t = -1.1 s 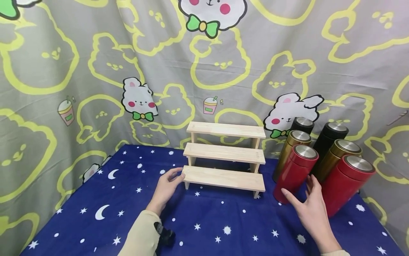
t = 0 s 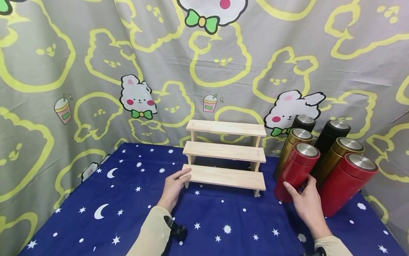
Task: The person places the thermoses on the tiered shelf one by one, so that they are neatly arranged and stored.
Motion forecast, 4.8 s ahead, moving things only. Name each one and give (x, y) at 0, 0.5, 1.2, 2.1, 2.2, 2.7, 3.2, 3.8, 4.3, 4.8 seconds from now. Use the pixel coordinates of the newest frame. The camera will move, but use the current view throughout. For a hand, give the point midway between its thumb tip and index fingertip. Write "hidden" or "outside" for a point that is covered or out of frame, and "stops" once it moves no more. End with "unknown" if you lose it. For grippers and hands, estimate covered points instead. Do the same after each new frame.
red thermos: (297, 173) (295, 173) (293, 157) (256, 132) (253, 129) (239, 115) (227, 107) (222, 104) (223, 99) (216, 101)
right hand: (299, 179) (298, 178) (293, 163) (258, 135) (254, 133) (239, 119) (228, 112) (223, 108) (223, 102) (217, 103)

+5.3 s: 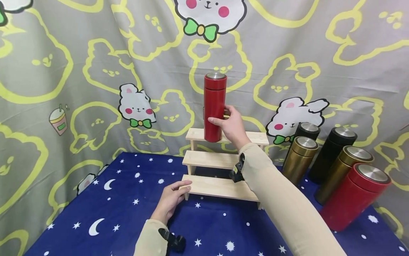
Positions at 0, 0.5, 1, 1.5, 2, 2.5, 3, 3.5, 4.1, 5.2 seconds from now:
right hand: (216, 111) (216, 110) (216, 110) (226, 116) (238, 127) (253, 138) (270, 153) (286, 167) (298, 178) (387, 212)

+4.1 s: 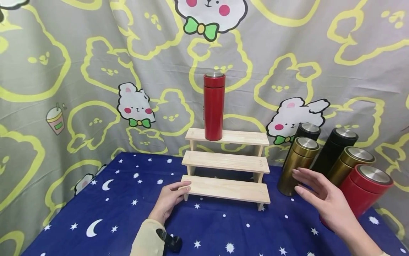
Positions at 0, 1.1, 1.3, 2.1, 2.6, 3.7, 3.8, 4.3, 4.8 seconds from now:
red thermos: (359, 194) (359, 194) (359, 194) (357, 199) (355, 198) (337, 184) (333, 181) (312, 174) (303, 161)
right hand: (299, 179) (389, 214) (379, 206) (349, 200) (348, 202) (332, 188) (327, 186) (305, 177) (295, 164)

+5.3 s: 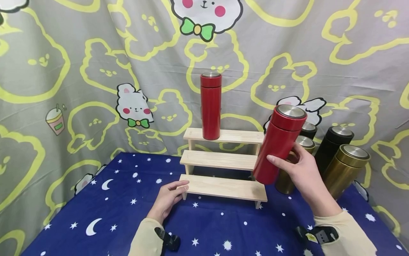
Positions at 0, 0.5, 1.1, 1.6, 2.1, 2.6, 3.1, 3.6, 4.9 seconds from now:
red thermos: (279, 145) (267, 139) (262, 133) (262, 122) (262, 112) (258, 106) stops
right hand: (277, 149) (265, 142) (261, 134) (263, 120) (262, 112) (259, 105) (258, 106) (257, 107) (316, 151)

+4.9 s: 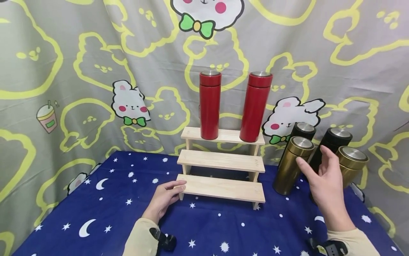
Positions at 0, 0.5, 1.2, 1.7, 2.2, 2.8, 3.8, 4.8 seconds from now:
gold thermos: (292, 166) (292, 166) (291, 163) (291, 165) (291, 165) (292, 164) (297, 165) (298, 149)
right hand: (315, 153) (309, 161) (301, 164) (299, 167) (294, 167) (296, 168) (299, 166) (299, 151)

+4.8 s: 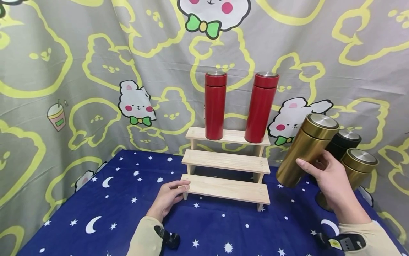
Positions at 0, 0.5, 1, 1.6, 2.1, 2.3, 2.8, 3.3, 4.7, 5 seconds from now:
gold thermos: (306, 151) (300, 151) (287, 146) (271, 145) (260, 145) (254, 145) (242, 145) (230, 144) (212, 132) (212, 132)
right hand: (305, 153) (300, 152) (288, 148) (270, 146) (259, 146) (254, 146) (241, 147) (231, 144) (213, 131) (213, 132)

